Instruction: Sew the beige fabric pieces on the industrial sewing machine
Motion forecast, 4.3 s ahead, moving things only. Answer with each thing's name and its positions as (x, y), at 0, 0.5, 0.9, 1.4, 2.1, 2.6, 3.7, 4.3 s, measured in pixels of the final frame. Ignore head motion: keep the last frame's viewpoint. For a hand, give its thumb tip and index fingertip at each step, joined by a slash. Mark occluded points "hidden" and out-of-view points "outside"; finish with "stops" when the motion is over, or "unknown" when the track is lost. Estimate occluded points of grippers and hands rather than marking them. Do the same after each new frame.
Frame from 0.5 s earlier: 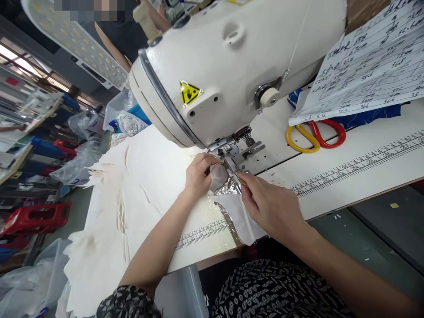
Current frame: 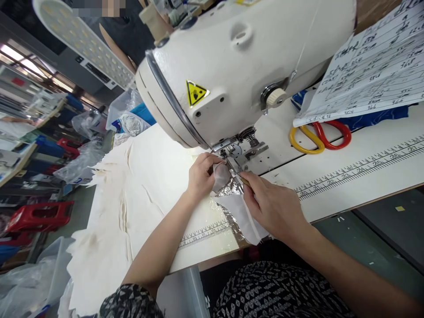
beige fabric piece: (240, 210) (240, 210) (241, 210) (241, 211) (240, 208) (241, 199) (236, 207) (236, 205)

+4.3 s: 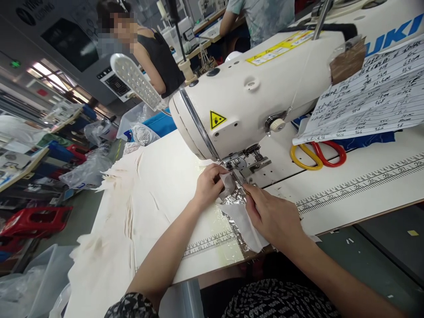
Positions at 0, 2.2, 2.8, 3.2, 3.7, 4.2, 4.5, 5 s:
beige fabric piece: (240, 216) (245, 199) (245, 207) (255, 244) (257, 262) (271, 244) (280, 237) (283, 243)
wooden-handled awl: (245, 189) hidden (249, 182) (274, 255) (249, 227) (302, 261) (325, 271) (323, 260)
left hand: (224, 176)/(228, 176) (232, 176)/(235, 173) (232, 179)/(236, 179) (222, 181)/(234, 178) (223, 177)/(235, 179) (234, 183)/(236, 179) (239, 188)/(239, 177) (237, 192)/(240, 177)

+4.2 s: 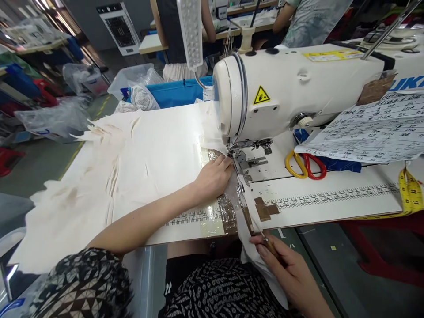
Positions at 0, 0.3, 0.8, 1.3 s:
beige fabric piece: (246, 230) (255, 226) (257, 231) (255, 232)
wooden-handled awl: (270, 246) (284, 256) (285, 248) (266, 239)
left hand: (229, 171)/(230, 170) (231, 178)/(233, 168) (228, 180)/(235, 169) (227, 175)/(233, 166)
right hand: (260, 242)/(248, 237) (272, 251)/(261, 237) (273, 246)/(264, 240) (261, 240)/(248, 236)

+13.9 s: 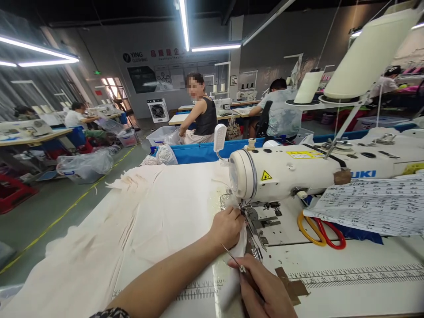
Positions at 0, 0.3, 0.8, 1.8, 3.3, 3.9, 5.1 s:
beige fabric piece: (234, 265) (231, 270) (236, 269) (239, 260) (239, 267) (243, 247) (243, 248)
wooden-handled awl: (244, 271) (254, 263) (244, 288) (246, 282) (250, 274) (260, 244) (259, 243)
right hand: (241, 273)/(226, 267) (239, 261)/(232, 269) (243, 300)/(230, 290) (251, 293)/(239, 297) (250, 283)/(235, 266) (265, 247)/(257, 238) (260, 248)/(251, 237)

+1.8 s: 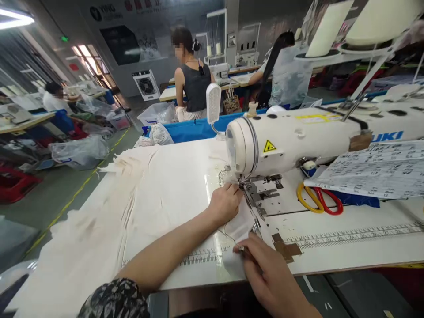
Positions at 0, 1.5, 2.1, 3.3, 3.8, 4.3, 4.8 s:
beige fabric piece: (238, 231) (238, 238) (242, 220) (242, 221) (244, 221) (242, 218) (239, 217)
wooden-handled awl: (244, 251) (248, 244) (258, 216) (257, 215) (259, 218) (255, 214) (255, 214)
right hand: (249, 260)/(238, 264) (248, 252)/(233, 239) (263, 219)/(255, 211) (258, 220)/(249, 210) (258, 222)/(252, 213) (259, 223)/(251, 210) (258, 220)/(252, 209)

